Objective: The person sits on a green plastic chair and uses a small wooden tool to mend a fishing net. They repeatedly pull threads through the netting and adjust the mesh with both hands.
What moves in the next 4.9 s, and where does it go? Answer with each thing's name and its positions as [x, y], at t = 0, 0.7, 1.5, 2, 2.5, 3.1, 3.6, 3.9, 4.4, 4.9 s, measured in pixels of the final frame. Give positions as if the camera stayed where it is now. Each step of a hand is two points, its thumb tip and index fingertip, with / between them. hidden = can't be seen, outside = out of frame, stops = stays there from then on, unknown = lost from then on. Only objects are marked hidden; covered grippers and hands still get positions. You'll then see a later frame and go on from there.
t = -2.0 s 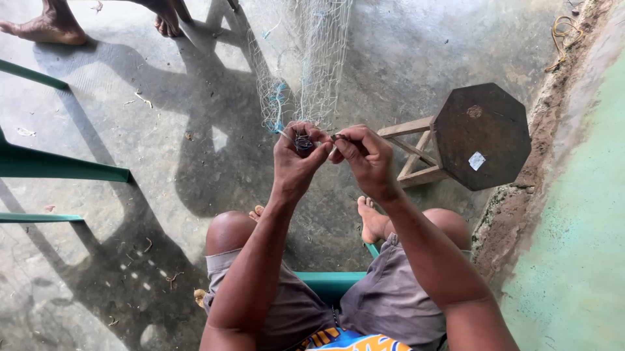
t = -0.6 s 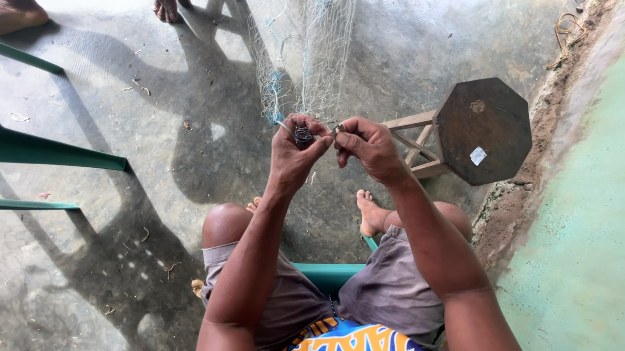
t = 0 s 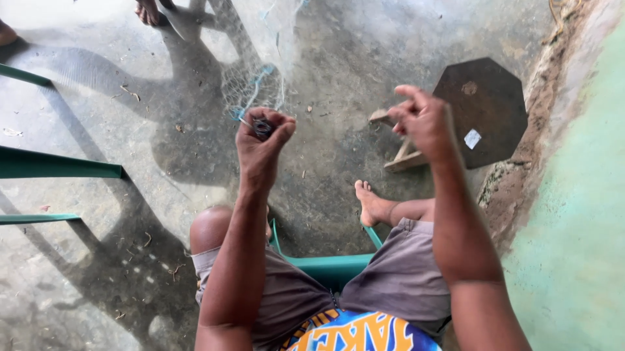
white fishing net with blue cord: [259, 73] [261, 86] [238, 99] [211, 108] [217, 90] [237, 69] [262, 74] [270, 67] [275, 69] [266, 67]
pale netting needle: hidden hidden [308, 201] [340, 208] [419, 190] [309, 127] [348, 137] [351, 147] [349, 147] [342, 143]
small metal nail clipper: [394, 117] [424, 120] [449, 122] stops
left hand: [296, 123]/[275, 117] [274, 130]/[257, 126] [245, 112]/[230, 114] [231, 114]/[213, 118] [222, 123]/[220, 123] [203, 130]/[237, 128] [235, 112]/[240, 107] [235, 106]/[239, 103] [245, 107]/[239, 114] [238, 122]/[226, 137]
right hand: [392, 112]/[401, 92] [446, 108]/[449, 102] [311, 183]/[297, 187] [375, 184]/[332, 186] [435, 195]/[423, 160] [288, 119]/[289, 128] [336, 127]/[328, 128] [340, 139]/[333, 140] [338, 138]/[332, 139] [329, 136]/[324, 139]

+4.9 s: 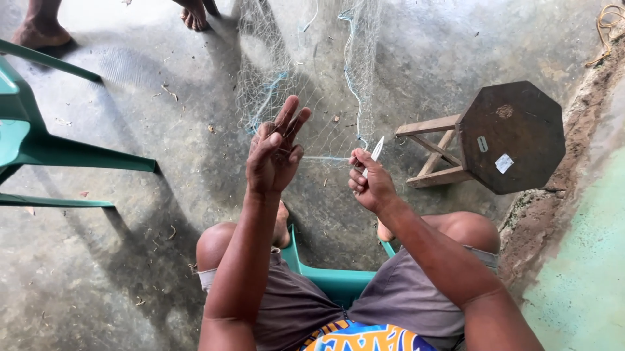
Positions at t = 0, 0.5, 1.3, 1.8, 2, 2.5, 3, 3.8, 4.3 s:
white fishing net with blue cord: [308, 83] [279, 69] [297, 66] [301, 58] [302, 59] [298, 59] [293, 63] [300, 68] [285, 74]
pale netting needle: [372, 159] [355, 156] [322, 151] [322, 150] [320, 143] [323, 134] [314, 135] [321, 130] [304, 165]
left hand: [281, 135]/[267, 148] [263, 140]/[257, 150] [281, 139]/[272, 149] [287, 136]/[277, 145] [289, 135]/[278, 145] [289, 139]/[277, 148] [284, 142]/[275, 151] [302, 145]/[290, 151] [271, 147]/[263, 150]
right hand: [360, 151]/[355, 154] [362, 136]/[352, 127] [321, 144]/[315, 139] [324, 139]/[318, 134] [322, 133]/[320, 127] [327, 124]/[325, 118] [320, 126]/[317, 121] [334, 105]/[321, 100] [328, 145]/[331, 130]

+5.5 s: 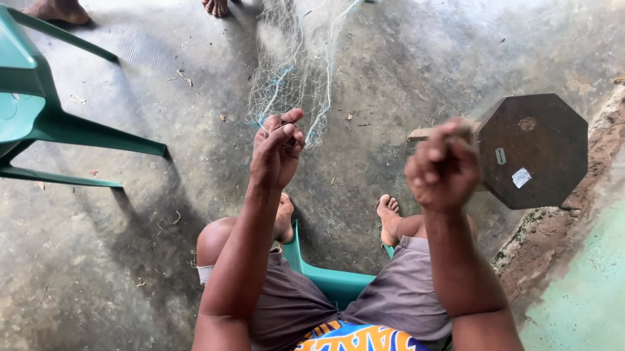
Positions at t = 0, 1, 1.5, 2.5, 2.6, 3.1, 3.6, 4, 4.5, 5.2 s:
white fishing net with blue cord: [293, 73] [303, 62] [317, 64] [292, 72] [293, 72] [298, 74] [297, 75] [297, 69] [308, 70] [295, 73]
pale netting needle: [459, 135] [327, 125] [350, 118] [364, 165] [343, 177] [317, 167] [332, 136] [326, 139] [330, 144] [342, 156]
left hand: [292, 129]/[273, 136] [303, 135]/[282, 146] [322, 135]/[307, 151] [311, 143]/[282, 147] [313, 145]/[283, 149] [315, 143]/[285, 147] [313, 142]/[283, 145] [314, 142]/[285, 144] [322, 140]/[300, 139] [301, 132]/[305, 116]
right hand: [460, 143]/[455, 130] [333, 132]/[324, 129] [350, 132]/[343, 116] [349, 173]/[343, 170] [332, 184]/[327, 174] [319, 175]/[312, 165] [336, 139]/[332, 136] [327, 140]/[324, 136] [327, 145]/[322, 134] [328, 164]/[341, 163]

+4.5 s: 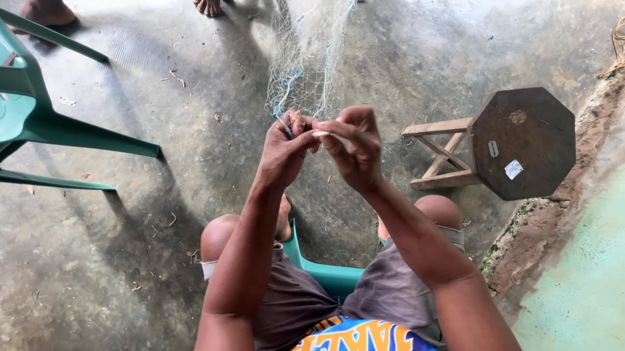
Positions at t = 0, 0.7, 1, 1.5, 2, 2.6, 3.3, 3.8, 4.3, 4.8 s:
white fishing net with blue cord: [306, 63] [292, 66] [293, 68] [289, 69] [285, 71] [281, 75] [276, 69] [277, 69] [271, 69] [272, 70]
pale netting needle: [329, 135] [341, 148] [348, 133] [356, 134] [357, 139] [341, 161] [343, 156] [341, 159] [347, 153] [346, 154]
left hand: [321, 133]/[298, 133] [299, 125]/[303, 109] [297, 118]/[300, 110] [291, 114]/[292, 118] [290, 118]/[290, 125] [288, 121]/[287, 123] [276, 114]/[281, 116] [286, 123]/[271, 126] stops
right hand: [327, 136]/[322, 125] [327, 156]/[340, 155] [334, 142]/[331, 140] [339, 141]/[336, 141] [340, 145]/[335, 145] [330, 165]/[324, 165] [330, 160]/[325, 160] [327, 162]/[321, 161] [332, 156]/[326, 158] [333, 157]/[328, 160]

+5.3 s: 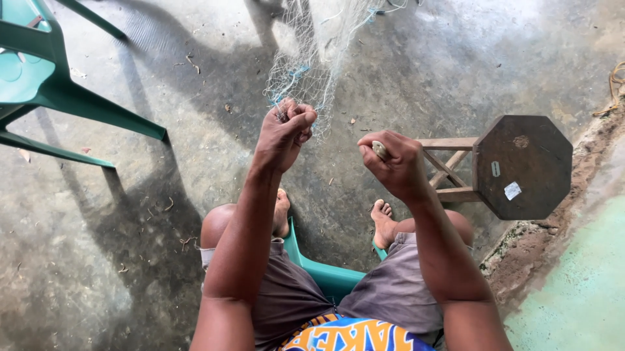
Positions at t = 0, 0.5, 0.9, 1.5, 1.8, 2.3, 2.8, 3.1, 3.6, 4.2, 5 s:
white fishing net with blue cord: [308, 59] [310, 30] [305, 49] [319, 58] [318, 57] [304, 56] [300, 22] [295, 59] [299, 58] [314, 54] [318, 54]
pale netting needle: [380, 150] [290, 85] [331, 77] [435, 132] [369, 132] [439, 120] [107, 109] [83, 175] [332, 135] [336, 120] [376, 141]
left hand: [314, 117]/[292, 118] [316, 121]/[291, 124] [316, 118]/[292, 120] [331, 122]/[311, 122] [329, 120]/[308, 121] [327, 113]/[306, 120] [320, 115]/[297, 121] [320, 120]/[298, 122] [317, 122]/[296, 122] [326, 126]/[306, 123] [333, 126]/[313, 125]
right hand: [362, 145]/[361, 145] [301, 73]/[309, 76] [328, 92]/[318, 87] [435, 133]/[440, 123] [366, 133]/[361, 122] [433, 128]/[426, 103] [134, 125]/[109, 104] [101, 178]/[102, 178] [332, 141]/[342, 129] [341, 123]/[341, 121] [378, 152]/[381, 128]

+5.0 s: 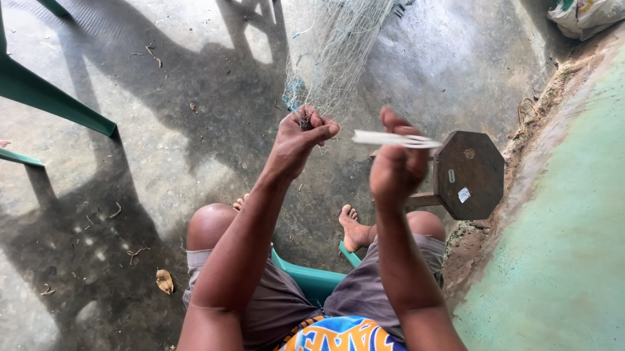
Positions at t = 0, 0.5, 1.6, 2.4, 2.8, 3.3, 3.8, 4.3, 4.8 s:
white fishing net with blue cord: [330, 59] [326, 59] [331, 61] [336, 61] [342, 59] [344, 55] [337, 62] [340, 69] [337, 82]
pale netting needle: [395, 140] [362, 134] [349, 125] [350, 127] [352, 130] [338, 128] [413, 173] [368, 181] [351, 204]
left hand: [338, 128]/[318, 126] [335, 126]/[315, 124] [339, 129]/[319, 126] [340, 137]/[323, 131] [341, 140]/[327, 133] [350, 133]/[336, 128] [346, 130]/[330, 127] [349, 136]/[332, 131] [341, 155]/[325, 149]
right hand: [399, 150]/[399, 130] [360, 140]/[362, 128] [351, 130]/[351, 118] [345, 135]/[345, 122] [345, 137]/[347, 125] [318, 139]/[339, 105] [433, 169]/[415, 164] [350, 173]/[344, 165] [331, 199]/[325, 198]

